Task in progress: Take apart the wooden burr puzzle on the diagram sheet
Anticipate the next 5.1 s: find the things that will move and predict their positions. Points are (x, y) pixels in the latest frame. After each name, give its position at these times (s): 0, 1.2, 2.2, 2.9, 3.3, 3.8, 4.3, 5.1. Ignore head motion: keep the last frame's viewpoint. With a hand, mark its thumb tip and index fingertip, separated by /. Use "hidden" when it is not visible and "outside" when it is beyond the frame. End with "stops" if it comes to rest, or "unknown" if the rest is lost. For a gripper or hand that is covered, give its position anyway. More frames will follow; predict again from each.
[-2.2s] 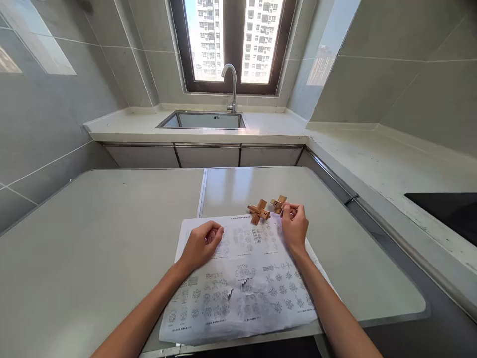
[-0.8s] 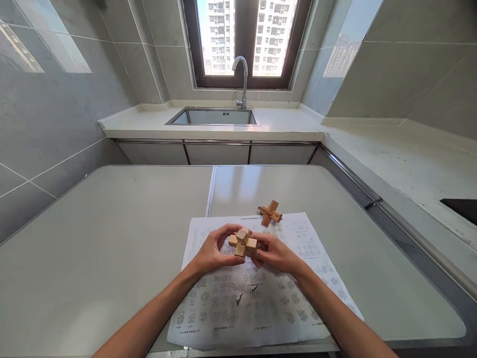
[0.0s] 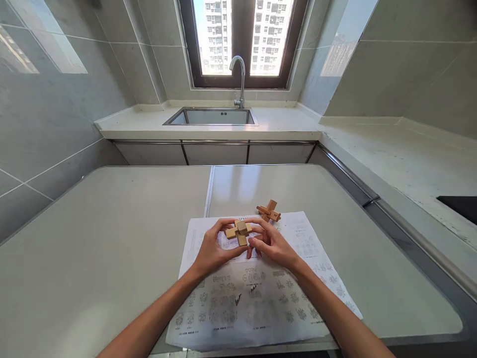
light wooden notched puzzle piece: (237, 232) (246, 227) (240, 242) (245, 235) (237, 237) (227, 232) (216, 230) (206, 223)
light wooden notched puzzle piece: (241, 228) (251, 223) (237, 234) (228, 237) (230, 242) (221, 233) (209, 232) (199, 228)
light wooden notched puzzle piece: (241, 239) (214, 227) hidden hidden hidden hidden (203, 235) (192, 230)
left hand: (247, 247)/(238, 223) (216, 233)/(219, 217) (233, 238)/(233, 240) (228, 240)/(221, 246) (241, 251)/(234, 236) (229, 239)/(230, 221) (217, 235)/(222, 221) (233, 250)/(227, 262)
right hand: (248, 241)/(242, 225) (251, 229)/(248, 224) (243, 246)/(244, 232) (249, 239)/(247, 226) (240, 244)/(239, 238) (244, 242)/(238, 236) (247, 241)/(240, 235) (246, 239)/(240, 240)

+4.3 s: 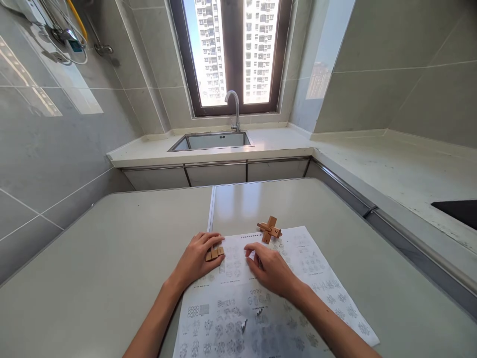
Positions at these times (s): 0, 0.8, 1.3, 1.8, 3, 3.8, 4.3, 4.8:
light wooden notched puzzle piece: (221, 251) (211, 243) stops
light wooden notched puzzle piece: (214, 253) (204, 249) stops
light wooden notched puzzle piece: (208, 256) (197, 252) stops
brown slotted wooden puzzle slat: (269, 230) (269, 230) (269, 230) (268, 230) (255, 231) (238, 254) stops
brown notched wooden puzzle slat: hidden hidden hidden hidden (256, 230) (240, 260) stops
brown notched wooden puzzle slat: hidden hidden hidden hidden hidden (238, 255) (238, 252) (244, 246)
left hand: (222, 255)/(226, 241) (238, 271)/(233, 283) (231, 272)/(228, 287) (228, 271)/(226, 285) (233, 264)/(228, 278) (246, 278)/(238, 238) stops
right hand: (252, 260)/(244, 254) (251, 258)/(244, 260) (254, 254)/(249, 256) (270, 232)/(271, 230) (267, 229)/(266, 236) (247, 253)/(250, 257) (247, 249)/(249, 253) (246, 261)/(240, 262)

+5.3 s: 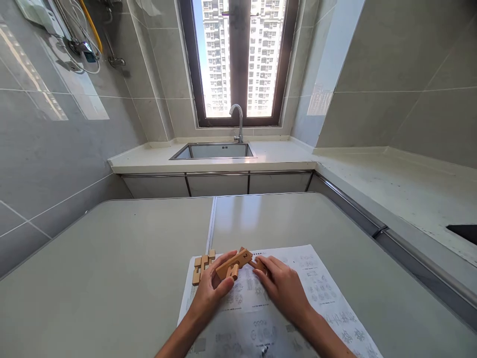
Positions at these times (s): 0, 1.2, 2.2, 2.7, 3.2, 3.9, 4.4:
brown slotted wooden puzzle slat: (233, 263) (248, 270) (255, 255) (250, 261) (250, 268) (255, 283) (252, 301)
brown notched wooden puzzle slat: (235, 271) (253, 295) (252, 298) (254, 296) (255, 298) (254, 303) (238, 332)
brown notched wooden puzzle slat: (255, 265) hidden (247, 274) (247, 274) (255, 285) (257, 296) (249, 320)
left hand: (232, 279)/(237, 252) (259, 325)/(253, 268) (246, 292)/(259, 288) (248, 295)/(257, 300) (252, 295)/(251, 287) (255, 293)/(262, 270) (239, 320)/(263, 299)
right hand: (256, 269)/(253, 264) (261, 268)/(255, 270) (264, 257)/(264, 265) (263, 263)/(262, 273) (264, 268)/(264, 277) (263, 269)/(263, 277) (260, 274)/(257, 271)

